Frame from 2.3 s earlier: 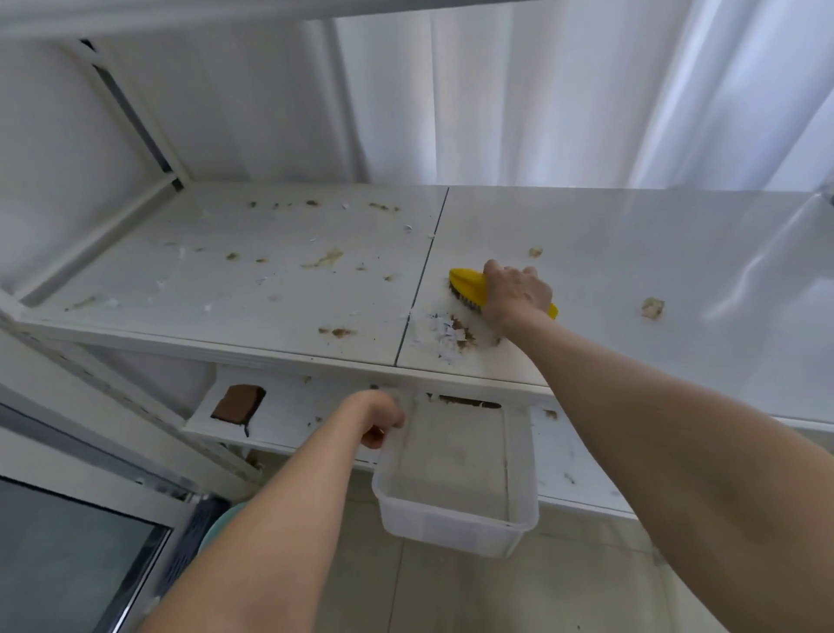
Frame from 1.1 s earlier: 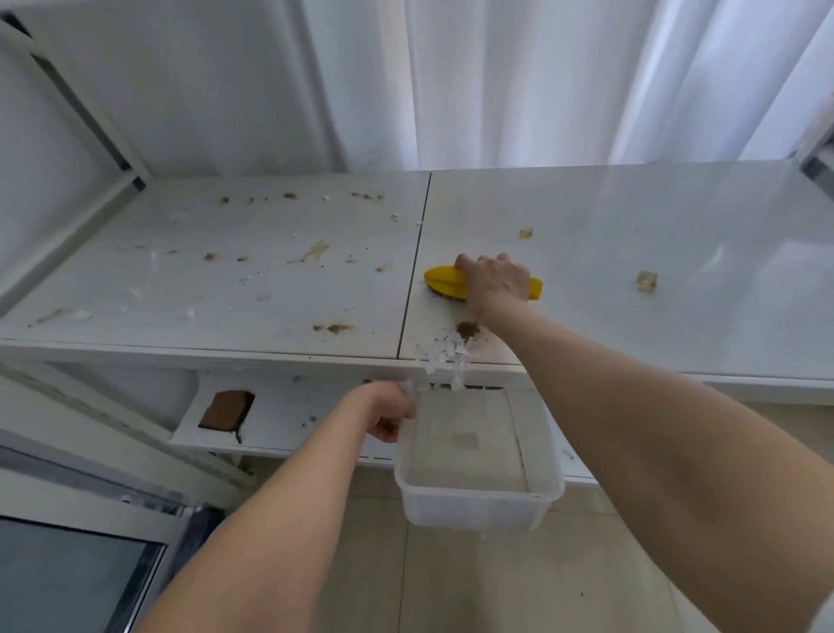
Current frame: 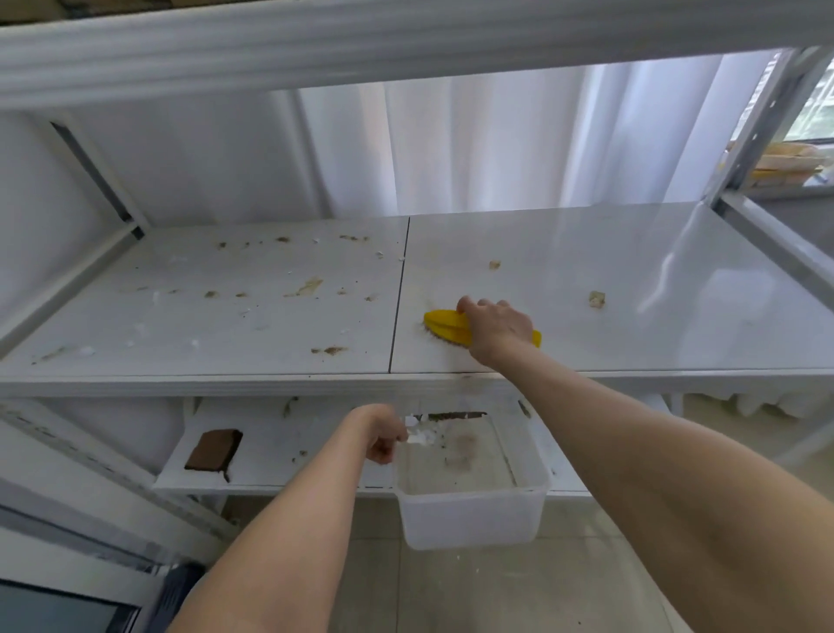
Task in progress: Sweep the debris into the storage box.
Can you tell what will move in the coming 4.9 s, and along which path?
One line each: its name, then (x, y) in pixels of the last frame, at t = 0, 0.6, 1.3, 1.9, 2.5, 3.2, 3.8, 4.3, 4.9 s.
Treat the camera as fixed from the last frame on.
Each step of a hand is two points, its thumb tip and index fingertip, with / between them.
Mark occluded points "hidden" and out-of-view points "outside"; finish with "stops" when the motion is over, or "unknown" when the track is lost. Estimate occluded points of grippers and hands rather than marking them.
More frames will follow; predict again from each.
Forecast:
yellow scrub brush: (467, 329) (480, 352) (467, 359) (451, 337) (461, 311) (468, 350) (445, 403) (530, 469) (813, 412)
clear plastic storage box: (469, 470) (469, 476) (469, 482) (452, 482) (444, 469) (456, 484) (461, 498) (502, 528) (603, 406)
left hand: (399, 439)/(397, 437) (397, 443)/(396, 441) (404, 443)/(401, 445) (383, 450)/(384, 448) (378, 440)/(378, 441) (391, 444)/(388, 445) (389, 460)/(388, 460) (426, 487)/(420, 492) (524, 368)/(517, 365)
right hand: (478, 333)/(463, 306) (483, 351)/(483, 326) (467, 360)/(461, 333) (460, 336)/(453, 321) (472, 321)/(479, 306) (484, 350)/(483, 324) (456, 392)/(449, 359) (484, 435)/(476, 386) (586, 338)/(591, 294)

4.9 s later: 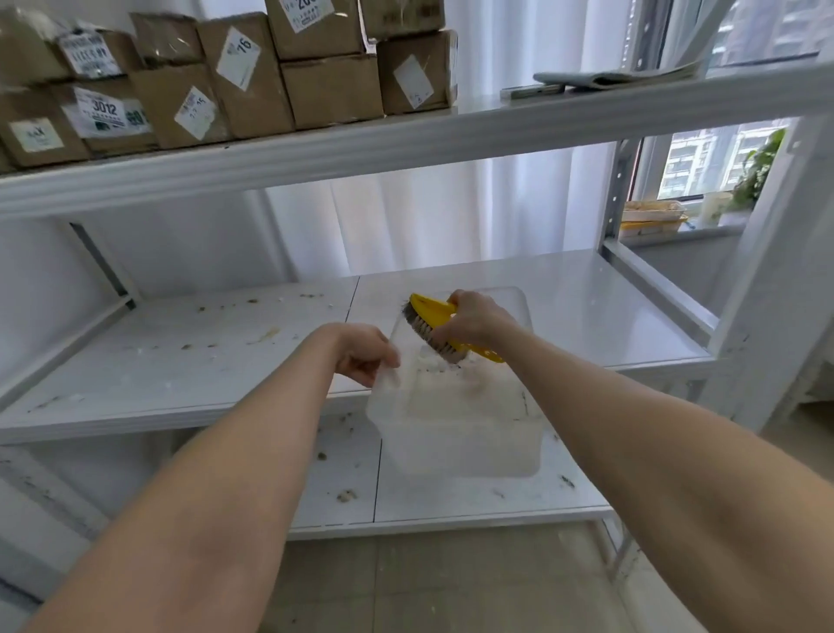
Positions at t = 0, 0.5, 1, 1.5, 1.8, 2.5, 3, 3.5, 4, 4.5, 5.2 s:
yellow scrub brush: (443, 328) (422, 249) (404, 213) (420, 246) stops
clear plastic storage box: (459, 389) (424, 308) (377, 283) (370, 297) (373, 295) (374, 292) (375, 293) (375, 293) (376, 293) (376, 293) (383, 295)
left hand: (396, 363)/(398, 365) (376, 303)/(377, 301) (338, 279)/(338, 285) (328, 282)/(324, 290) (329, 280)/(322, 276) (327, 289)/(330, 291) (330, 288)/(334, 285) (330, 288)/(332, 284) (329, 289)/(330, 283) (328, 289)/(330, 282) (342, 296)/(335, 289)
right hand: (435, 338)/(446, 310) (433, 281)/(451, 274) (432, 243)/(456, 240) (448, 295)/(460, 285) (438, 280)/(436, 274) (433, 308)/(431, 308) (430, 303)/(430, 304) (433, 304)/(429, 307) (434, 305)/(430, 308) (430, 291)/(427, 295) (419, 274)/(425, 276)

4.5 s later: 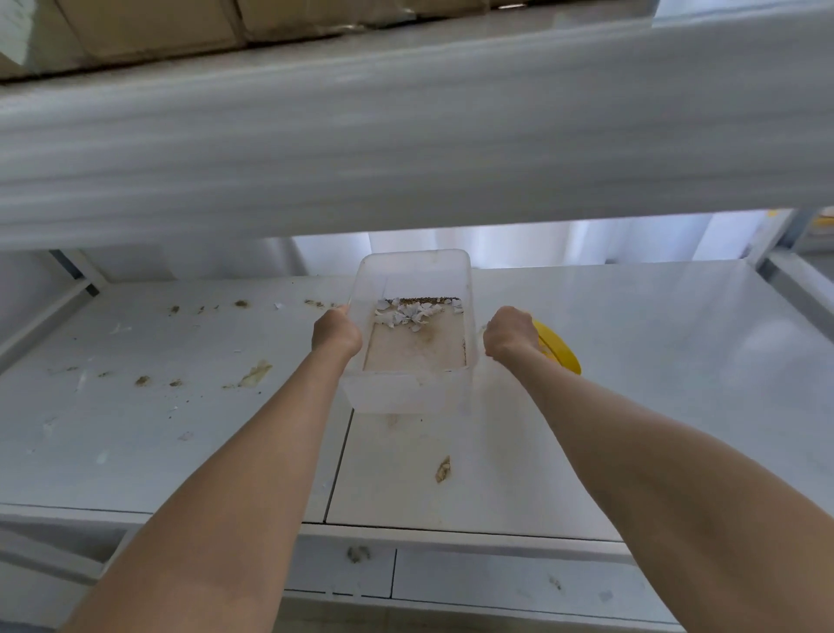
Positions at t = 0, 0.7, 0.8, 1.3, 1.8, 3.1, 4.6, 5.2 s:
left hand: (340, 325)/(344, 306) (361, 340)/(350, 321) (368, 320)/(355, 293) (464, 303)/(463, 307) (463, 307)/(460, 313) (473, 336)/(481, 331) (407, 391)/(420, 397) (408, 465)/(423, 448)
right hand: (499, 335)/(493, 339) (485, 312)/(495, 317) (484, 310)/(498, 315) (469, 305)/(482, 312) (475, 314)/(480, 314) (470, 317)/(487, 320) (506, 381)/(503, 406) (439, 468)/(453, 460)

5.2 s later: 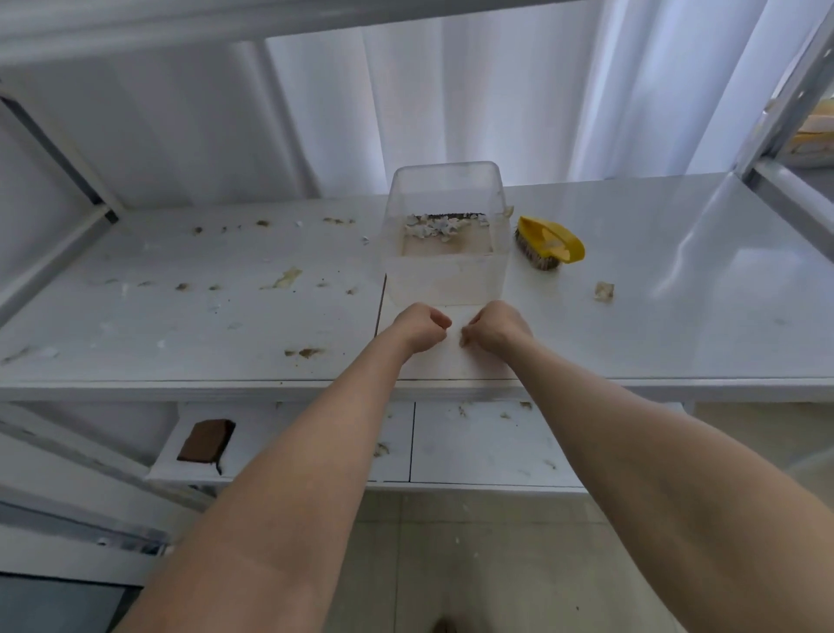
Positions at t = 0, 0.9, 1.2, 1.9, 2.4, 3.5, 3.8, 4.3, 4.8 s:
narrow brown tape scrap: (463, 339) (467, 337) (468, 326) (467, 261) (402, 263) (405, 261) hidden hidden hidden
left hand: (436, 333)/(447, 324) (432, 330)/(448, 325) (465, 315)/(457, 317) (467, 266)/(466, 268) (373, 244)/(380, 241) (395, 259)/(400, 257) (405, 238)/(405, 221) (515, 286)/(524, 284) (575, 289)/(577, 282)
right hand: (461, 339)/(472, 335) (465, 334)/(478, 332) (470, 325)/(472, 326) (469, 267)/(473, 259) (408, 254)/(418, 261) (415, 254)/(410, 260) (440, 219)/(456, 245) (559, 299)/(555, 303) (624, 289)/(623, 281)

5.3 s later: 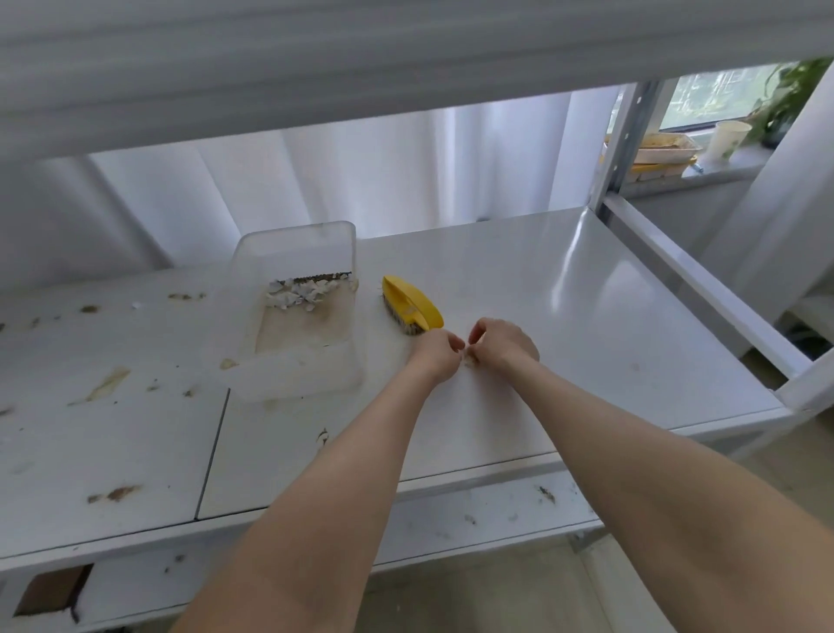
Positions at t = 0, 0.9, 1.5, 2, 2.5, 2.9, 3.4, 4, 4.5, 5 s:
square yellowish tape scrap: (469, 356) (461, 342) (359, 295) hidden hidden hidden hidden hidden hidden hidden
left hand: (456, 350)/(460, 343) (453, 342)/(449, 340) (275, 301)/(288, 301) (197, 318)/(198, 303) (213, 313)/(219, 314) (212, 321)/(218, 322) (212, 310)/(220, 323) (219, 313)/(227, 326) (212, 321)/(218, 333) (227, 318)/(229, 329)
right hand: (475, 349)/(470, 341) (460, 338)/(462, 339) (370, 293)/(378, 300) (259, 301)/(260, 307) (228, 329)/(221, 329) (224, 324)/(226, 317) (226, 330)/(224, 333) (248, 331)/(227, 322) (231, 336)/(236, 339) (239, 334)/(236, 339)

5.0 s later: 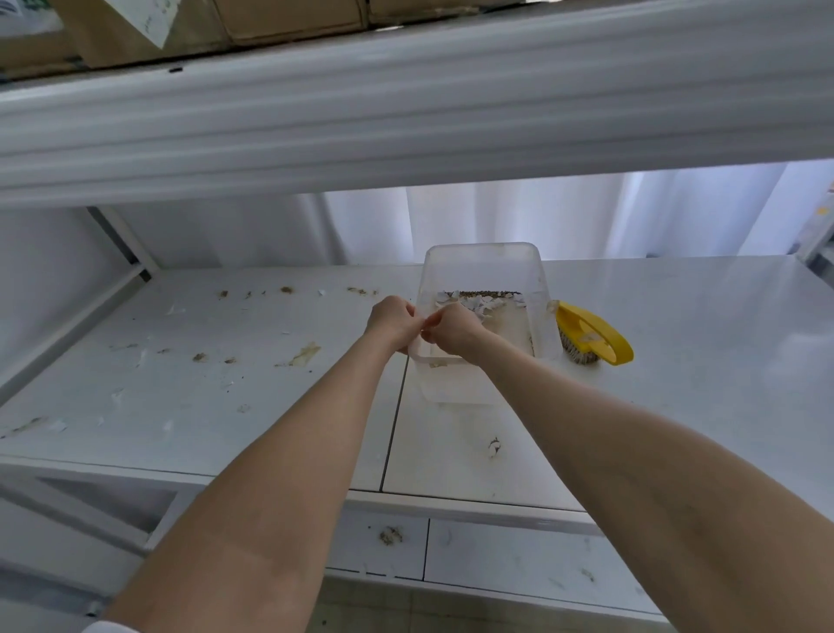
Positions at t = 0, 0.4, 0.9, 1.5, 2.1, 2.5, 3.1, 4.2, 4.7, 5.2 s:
left hand: (425, 317)/(423, 327) (428, 330)/(432, 334) (420, 329)/(424, 338) (423, 326)/(428, 339) (411, 345)/(434, 343) (424, 337)/(433, 342) (428, 336)/(429, 338) (427, 343)/(431, 339) (423, 327)/(426, 335) (427, 329)/(423, 332)
right hand: (429, 333)/(422, 337) (435, 340)/(423, 341) (427, 351)/(428, 351) (438, 337)/(430, 342) (417, 331)/(424, 337) (424, 333)/(426, 339) (422, 337)/(431, 336) (431, 335)/(433, 336) (435, 331)/(420, 333) (435, 340)/(427, 342)

